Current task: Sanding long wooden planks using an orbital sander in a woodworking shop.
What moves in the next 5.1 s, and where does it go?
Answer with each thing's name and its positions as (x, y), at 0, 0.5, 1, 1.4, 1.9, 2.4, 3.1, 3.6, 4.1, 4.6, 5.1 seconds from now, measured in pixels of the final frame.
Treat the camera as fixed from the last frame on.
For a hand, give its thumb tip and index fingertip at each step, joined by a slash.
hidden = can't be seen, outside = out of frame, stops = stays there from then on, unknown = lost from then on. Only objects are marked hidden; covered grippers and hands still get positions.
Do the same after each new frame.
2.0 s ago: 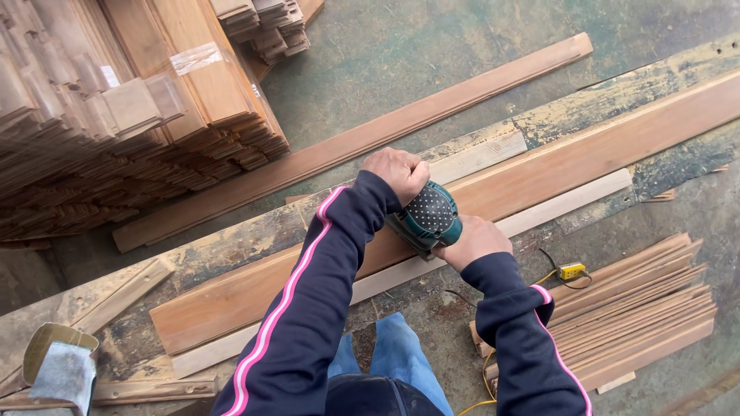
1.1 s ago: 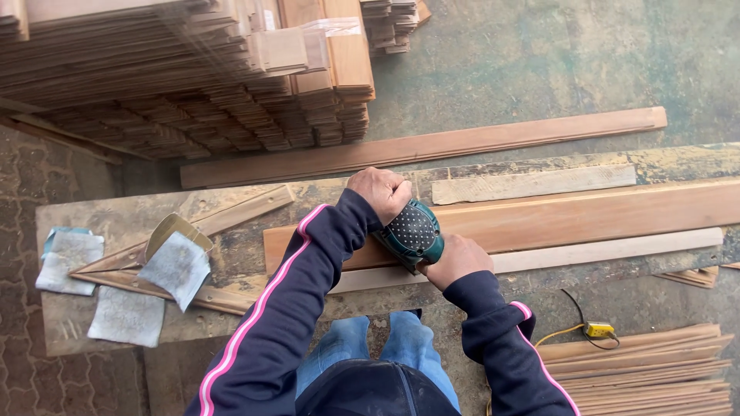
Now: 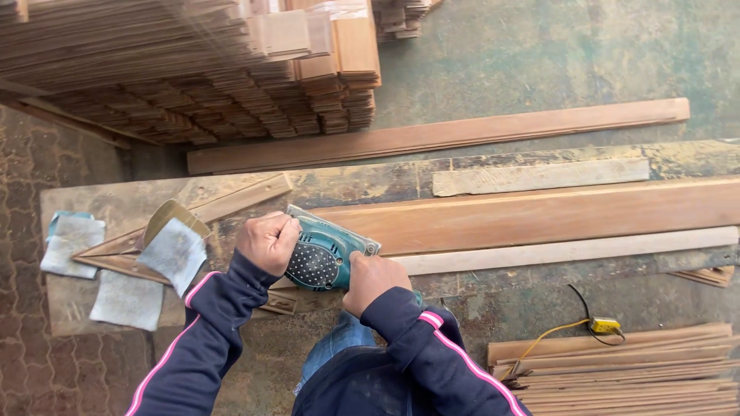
teal orbital sander: (321, 255) (460, 240) (578, 223) (656, 210) (686, 210) (626, 222) (524, 244) (424, 256) (319, 257) (303, 256) (387, 251)
left hand: (297, 221)/(293, 234) (455, 200)/(447, 212) (592, 180)/(571, 189) (679, 164)/(655, 174) (712, 161)/(687, 172) (649, 176)/(625, 187) (531, 200)/(514, 212) (417, 214)/(408, 225) (291, 221)/(294, 232) (262, 232)/(265, 251) (343, 226)/(343, 241)
right hand: (356, 290)/(361, 276) (482, 278)/(486, 262) (575, 256)/(592, 244) (646, 241)/(666, 235) (674, 238)/(693, 235) (618, 252)/(638, 244) (521, 276)/(539, 263) (432, 285)/(450, 267) (343, 284)/(358, 266) (344, 266)/(343, 252) (418, 265)/(428, 240)

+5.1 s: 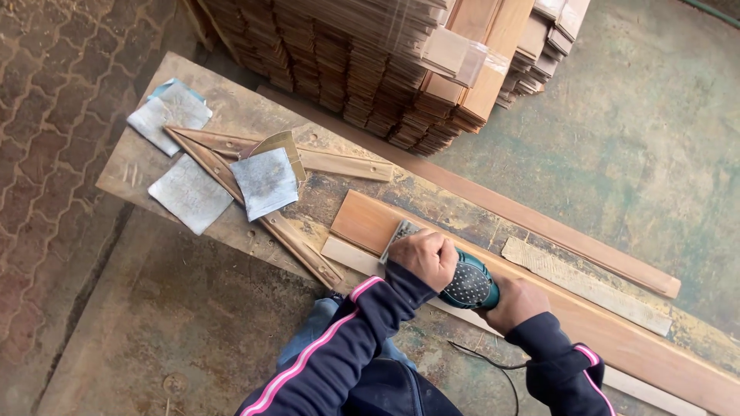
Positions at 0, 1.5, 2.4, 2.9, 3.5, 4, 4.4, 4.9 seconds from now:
teal orbital sander: (460, 280) (518, 304) (375, 228) (459, 245) (470, 258) (397, 236) (473, 268) (620, 329)
left hand: (450, 239)/(439, 252) (507, 268)/(497, 280) (357, 182)/(350, 198) (450, 193)/(441, 211) (482, 210)/(474, 221) (395, 193)/(383, 204) (480, 227)/(466, 236) (650, 290)/(627, 293)
right hand: (471, 305)/(488, 288) (530, 329)/(534, 303) (395, 251)/(407, 236) (463, 275)/(482, 264) (463, 287)/(486, 287) (410, 282)/(421, 268) (481, 312)/(490, 302) (613, 358)/(623, 350)

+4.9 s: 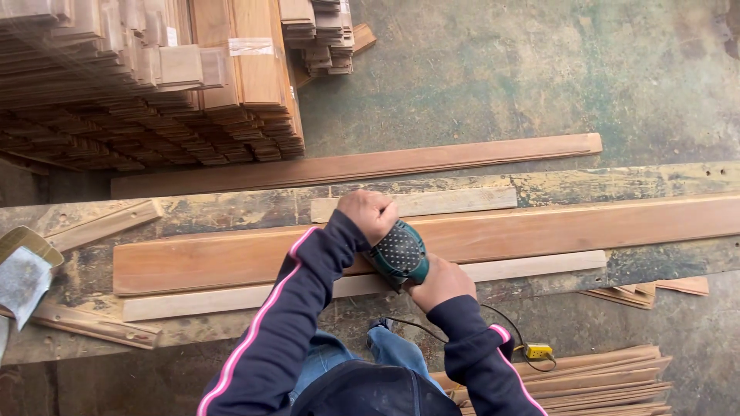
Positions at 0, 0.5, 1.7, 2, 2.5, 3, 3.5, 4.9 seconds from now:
teal orbital sander: (397, 252) (536, 255) (349, 244) (315, 256) (444, 270) (416, 253) (292, 244) (410, 277)
left hand: (393, 204)/(387, 214) (548, 208)/(539, 216) (339, 196)/(335, 208) (302, 208)/(301, 219) (445, 222)/(437, 235) (388, 220)/(387, 230) (249, 212)/(257, 225) (364, 251)/(367, 262)
right hand: (404, 282)/(420, 268) (534, 287)/(550, 279) (360, 274)/(377, 259) (328, 287)/(347, 271) (444, 302)/(465, 292) (435, 279)/(442, 255) (321, 261)/(327, 238) (442, 292)/(452, 273)

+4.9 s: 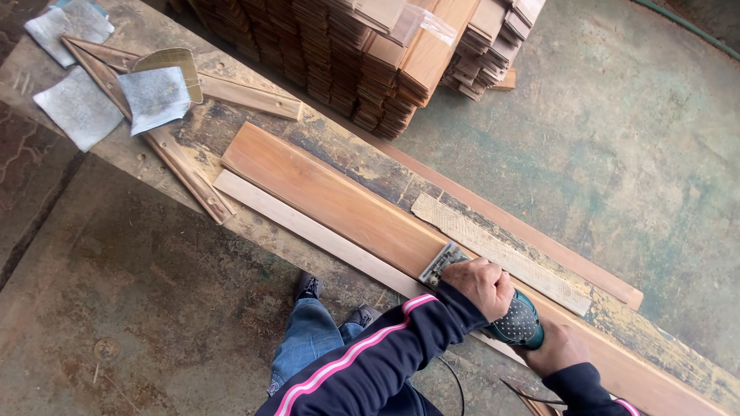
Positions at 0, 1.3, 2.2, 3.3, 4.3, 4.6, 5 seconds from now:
teal orbital sander: (506, 315) (232, 125) (276, 152) (454, 272) (295, 186) (266, 161) (302, 177)
left hand: (501, 271)/(494, 282) (207, 63)/(205, 88) (256, 96)/(253, 121) (444, 224)/(439, 234) (277, 132)/(274, 148) (246, 104)/(245, 121) (286, 125)/(286, 137)
right hand: (512, 343)/(529, 333) (254, 157)/(274, 142) (290, 184)/(311, 169) (458, 302)/(480, 290) (307, 220)/(327, 202) (286, 192)/(299, 179) (333, 214)/(341, 209)

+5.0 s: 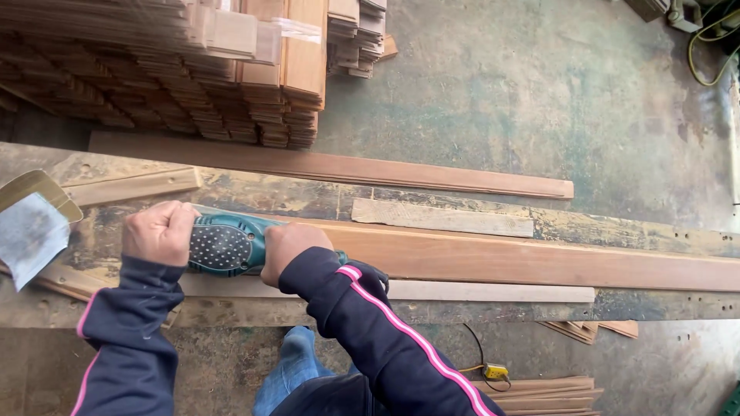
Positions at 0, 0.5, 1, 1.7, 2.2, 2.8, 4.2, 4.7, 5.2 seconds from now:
teal orbital sander: (225, 244) (426, 256) (570, 267) (538, 261) (474, 250) (559, 256) (468, 272) (425, 270) (535, 271)
left hand: (183, 203)/(190, 213) (404, 222)/(399, 233) (566, 240)/(559, 251) (526, 232)/(519, 243) (454, 220)/(449, 232) (554, 224)/(546, 233) (457, 235)/(448, 244) (411, 237)/(407, 245) (532, 237)/(521, 248)
right hand: (273, 264)/(279, 254) (450, 273)/(449, 257) (577, 285)/(582, 270) (547, 277)/(548, 258) (493, 266)/(489, 249) (565, 277)/(571, 262) (480, 295)/(481, 271) (452, 292)/(451, 274) (545, 295)/(547, 279)

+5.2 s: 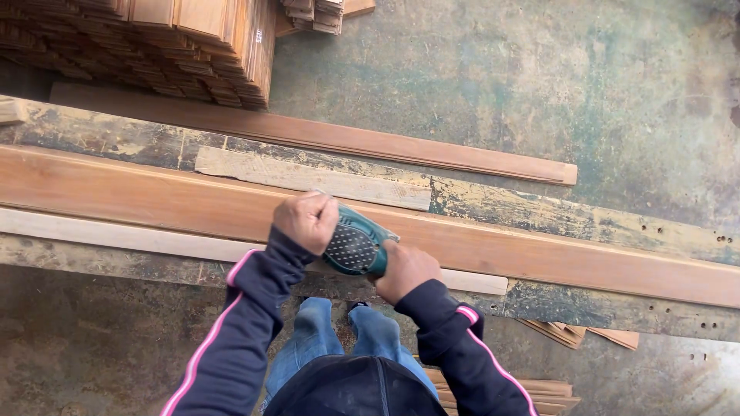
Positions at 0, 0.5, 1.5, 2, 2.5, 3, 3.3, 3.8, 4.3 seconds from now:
teal orbital sander: (353, 244) (494, 277) (433, 238) (286, 206) (124, 191) (203, 209) (313, 230) (402, 261) (296, 236)
left hand: (334, 200)/(328, 213) (495, 231)/(484, 244) (407, 200)/(403, 213) (234, 163)/(241, 182) (56, 147)/(77, 170) (148, 163)/(159, 185) (269, 187)/(273, 206) (367, 223)/(369, 234) (248, 194)/(254, 209)
right hand: (372, 275)/(385, 258) (498, 305)/(513, 294) (453, 260)/(463, 238) (320, 230)/(330, 203) (167, 218)/(176, 191) (235, 235)/(247, 210) (336, 252)/(353, 235) (423, 282)/(442, 266) (323, 258)/(341, 238)

